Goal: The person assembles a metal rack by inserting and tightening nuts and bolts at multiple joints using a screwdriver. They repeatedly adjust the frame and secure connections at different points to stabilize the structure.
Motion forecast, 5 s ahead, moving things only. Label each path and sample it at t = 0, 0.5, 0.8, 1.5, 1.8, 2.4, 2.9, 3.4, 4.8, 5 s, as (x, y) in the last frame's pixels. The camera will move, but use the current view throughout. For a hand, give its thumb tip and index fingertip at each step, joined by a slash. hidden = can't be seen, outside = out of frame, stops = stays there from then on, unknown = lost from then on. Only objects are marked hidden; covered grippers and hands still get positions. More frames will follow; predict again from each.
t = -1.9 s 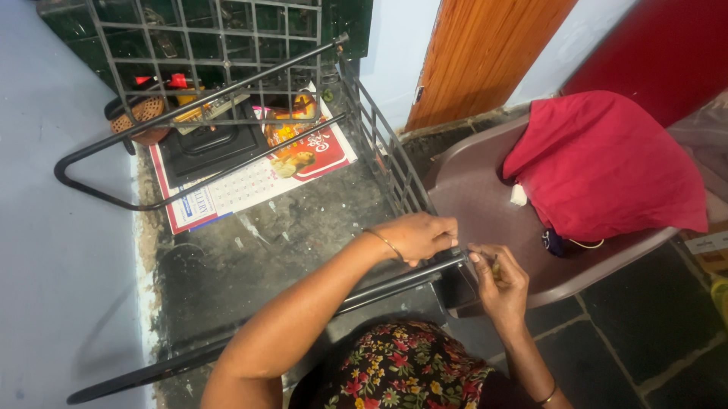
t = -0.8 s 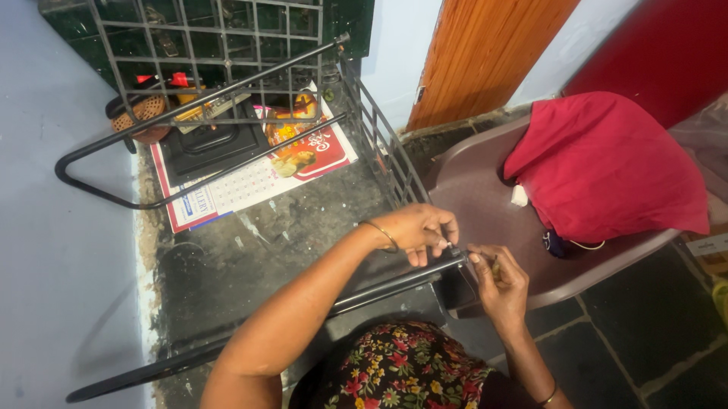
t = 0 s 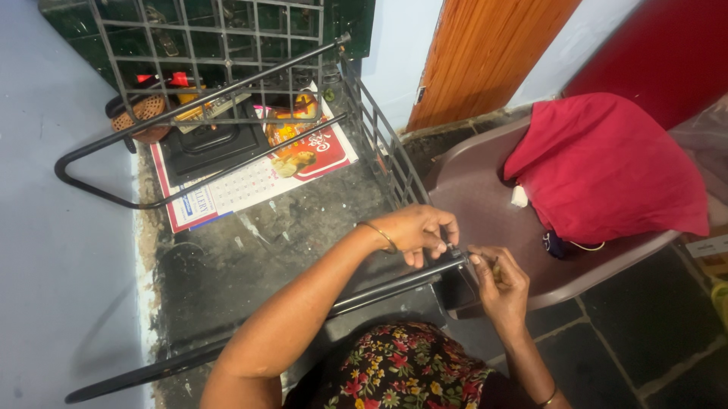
black metal rack with wire shelves: (363, 297) (364, 297) (365, 297) (364, 297) (364, 296) (362, 290) (364, 285) (389, 290) (362, 280) (361, 279)
left hand: (443, 247)/(452, 243) (450, 242)/(453, 242) (442, 245)/(451, 242) (454, 242)/(448, 243) (455, 239)/(448, 242) (410, 187)/(407, 189) (322, 161)/(320, 161) (312, 147)/(317, 148) (407, 237)/(411, 225) (429, 270)/(433, 228)
right hand: (475, 258)/(472, 249) (475, 257)/(473, 249) (475, 257)/(473, 248) (475, 256)/(474, 248) (476, 256)/(473, 249) (473, 252)/(474, 254) (466, 265)/(466, 254) (470, 286)/(467, 279) (463, 265)/(462, 257) (460, 272)/(459, 262)

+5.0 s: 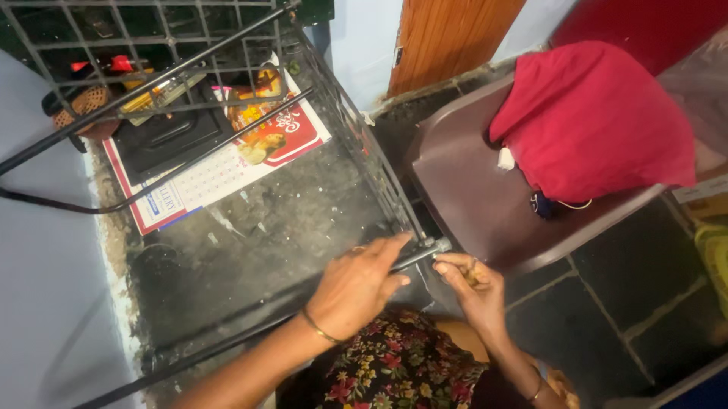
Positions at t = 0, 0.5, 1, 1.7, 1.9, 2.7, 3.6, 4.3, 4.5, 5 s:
black metal rack with wire shelves: (336, 291) (338, 299) (338, 299) (337, 280) (338, 281) (336, 284) (307, 246) (280, 205) stops
small yellow-handled screwdriver: (472, 275) (483, 272) (451, 286) (438, 293) (438, 293) (437, 294) (438, 293) (446, 286) (443, 283) (440, 275)
left hand: (404, 279)/(406, 233) (371, 282)/(364, 252) (362, 356)/(368, 343) (408, 248)/(412, 242) (412, 251)/(416, 250) (417, 249)/(423, 251) (411, 239)/(421, 239) (411, 223)/(422, 224) stops
right hand: (441, 269)/(439, 258) (462, 266)/(460, 257) (449, 277)/(437, 272) (437, 289)/(428, 285) (437, 288)/(428, 285) (436, 290)/(427, 285) (435, 283)/(422, 279) (446, 275)/(428, 274) stops

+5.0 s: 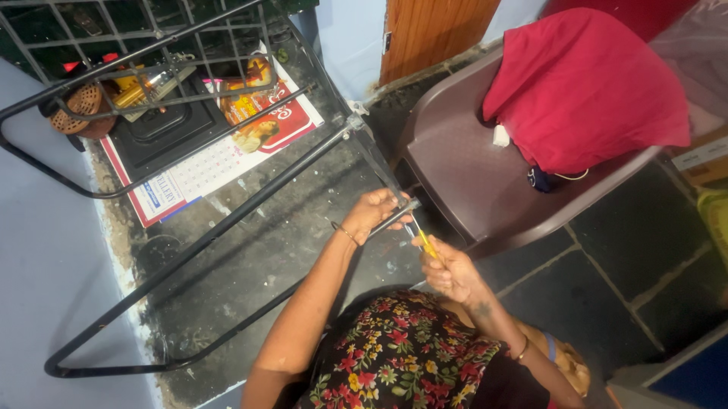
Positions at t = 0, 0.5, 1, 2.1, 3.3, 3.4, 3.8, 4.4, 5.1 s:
right hand: (434, 239)/(416, 243) (435, 240)/(420, 240) (434, 241)/(417, 242) (426, 240)/(413, 238) (426, 242)/(425, 225) (423, 240)/(421, 228) (419, 244)/(417, 233) (421, 244)/(422, 229) (414, 250)/(415, 230)

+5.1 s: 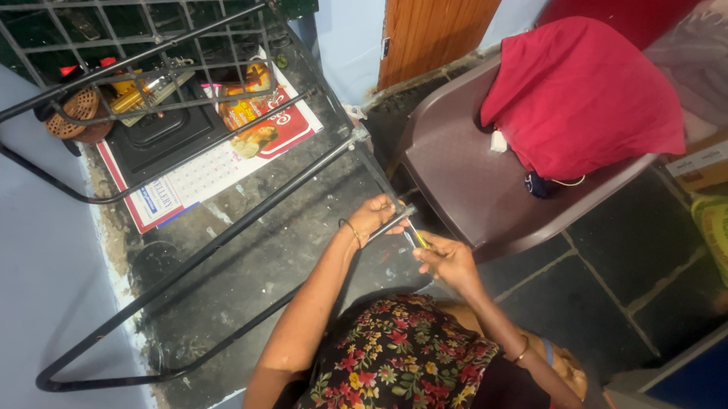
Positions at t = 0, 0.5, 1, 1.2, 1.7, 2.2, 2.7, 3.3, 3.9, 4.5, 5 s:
black metal rack with wire shelves: (266, 203) (270, 205) (270, 208) (270, 210) (272, 212) (276, 216) (288, 230) (298, 239) (304, 245) stops
small yellow-handled screwdriver: (424, 243) (430, 256) (428, 252) (424, 244) (425, 239) (427, 238) (428, 240) (444, 252) (448, 237) (431, 238) (431, 236)
left hand: (397, 206)/(403, 206) (397, 209)/(404, 207) (396, 210)/(402, 209) (396, 212)/(402, 210) (397, 212)/(403, 210) (398, 214)/(403, 212) (399, 216)/(404, 215) (397, 220)/(399, 221) stops
right hand: (418, 253)/(418, 234) (422, 242)/(411, 247) (423, 242)/(415, 244) (421, 241)/(417, 238) (428, 244)/(427, 238) (427, 240)/(429, 234) (431, 246)/(430, 240) (443, 251)/(442, 246) (433, 239)/(433, 240) (413, 232)/(410, 228) (408, 236)/(412, 228)

